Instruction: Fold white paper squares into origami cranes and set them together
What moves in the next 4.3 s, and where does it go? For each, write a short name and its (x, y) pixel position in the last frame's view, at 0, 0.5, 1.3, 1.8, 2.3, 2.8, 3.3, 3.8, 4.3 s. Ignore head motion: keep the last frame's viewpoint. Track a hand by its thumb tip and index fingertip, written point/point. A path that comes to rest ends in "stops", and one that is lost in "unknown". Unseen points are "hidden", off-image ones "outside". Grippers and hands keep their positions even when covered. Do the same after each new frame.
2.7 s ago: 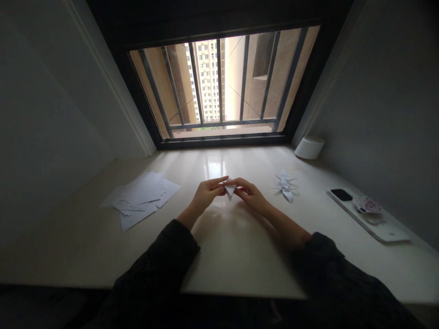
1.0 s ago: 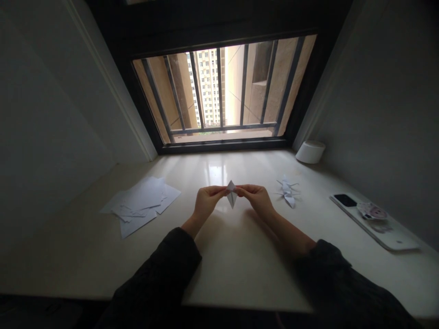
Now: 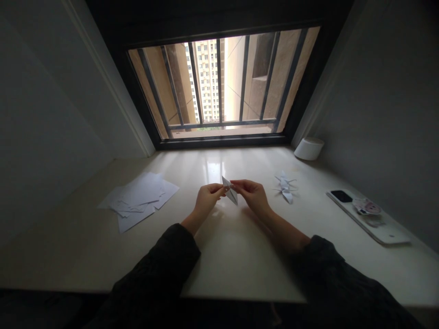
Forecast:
partly folded white paper crane: (230, 191) (228, 190) (227, 191) (228, 192) (227, 193) (224, 191) (223, 189) (228, 183) (225, 183)
left hand: (229, 187)/(229, 188) (225, 182)/(227, 183) (221, 180)/(223, 182) (223, 181)/(225, 184) (223, 179)/(223, 182) (217, 178)/(220, 181) (216, 176)/(219, 181) (226, 184)/(227, 182) (225, 183)/(228, 186)
right hand: (232, 187)/(231, 182) (230, 188)/(231, 182) (230, 188)/(228, 189) (229, 188)/(229, 192) (229, 189)/(230, 194) (227, 191)/(224, 197) (226, 193)/(222, 198) (231, 187)/(227, 193) (229, 188)/(225, 195)

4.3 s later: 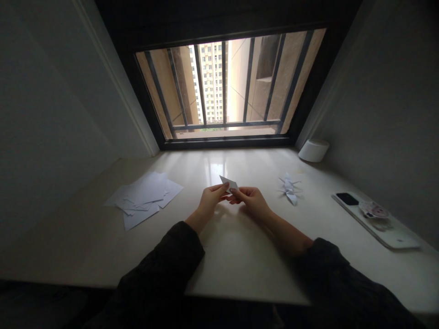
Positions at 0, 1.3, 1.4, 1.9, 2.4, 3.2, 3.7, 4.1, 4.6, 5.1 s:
left hand: (229, 183)/(232, 187) (220, 177)/(223, 179) (220, 177)/(222, 179) (211, 174)/(215, 176) (228, 179)/(232, 183) (227, 182)/(230, 185) (227, 181)/(230, 183) (225, 181)/(227, 182) (230, 182)/(227, 174) (232, 188)/(229, 181)
right hand: (233, 189)/(229, 195) (230, 193)/(224, 197) (230, 193)/(224, 197) (230, 194)/(226, 198) (235, 190)/(230, 179) (236, 186)/(233, 186) (231, 194)/(231, 187) (230, 199)/(228, 187) (233, 191)/(232, 189) (232, 192)/(234, 191)

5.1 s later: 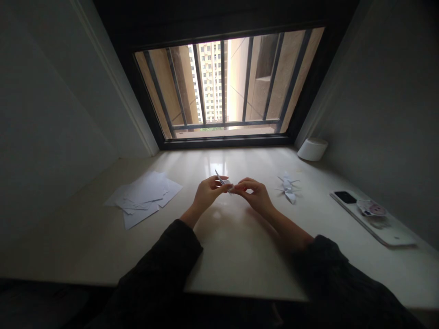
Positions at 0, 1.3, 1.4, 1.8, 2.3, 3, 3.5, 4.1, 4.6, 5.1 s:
partly folded white paper crane: (225, 183) (225, 182) (226, 183) (232, 189) (234, 193) (227, 187) (228, 184) (223, 181) stops
left hand: (231, 186)/(228, 180) (229, 182)/(229, 176) (229, 182)/(230, 177) (237, 196)/(239, 191) (240, 199)/(241, 195) (234, 194)/(236, 190) (234, 189)/(231, 176) (229, 188)/(229, 179) stops
right hand: (232, 191)/(233, 190) (239, 190)/(235, 187) (239, 189)/(236, 186) (237, 192)/(230, 184) (241, 194)/(231, 187) (241, 187)/(234, 182) (240, 187)/(234, 182) (233, 192)/(231, 181) (235, 189)/(232, 182) (237, 190)/(232, 185)

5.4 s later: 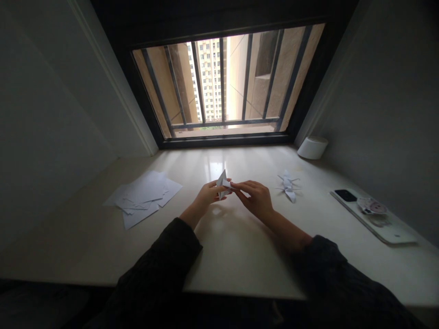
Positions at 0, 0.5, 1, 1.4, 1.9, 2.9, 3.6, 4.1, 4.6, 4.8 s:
partly folded white paper crane: (224, 183) (225, 185) (227, 182) (232, 183) stops
right hand: (236, 190)/(230, 186) (235, 190)/(229, 185) (234, 188)/(233, 172) (233, 189)/(231, 175) (233, 189)/(231, 176) (233, 188)/(231, 177) (236, 187)/(232, 177) (236, 188)/(233, 182) (234, 189)/(227, 183) (234, 188)/(228, 183)

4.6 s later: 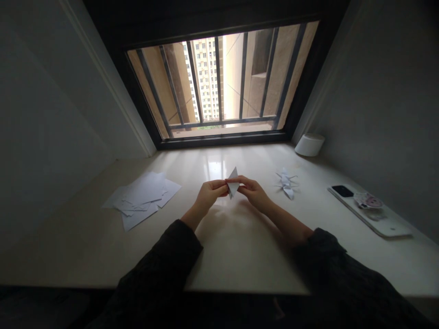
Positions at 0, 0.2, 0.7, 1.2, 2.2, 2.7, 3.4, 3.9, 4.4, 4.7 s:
right hand: (233, 187)/(227, 181) (234, 186)/(227, 181) (236, 186)/(238, 182) (237, 187)/(237, 183) (235, 189)/(234, 184) (236, 182)/(236, 178) (234, 186)/(233, 180) (232, 185)/(230, 188) (231, 188)/(231, 194) (230, 188)/(230, 195)

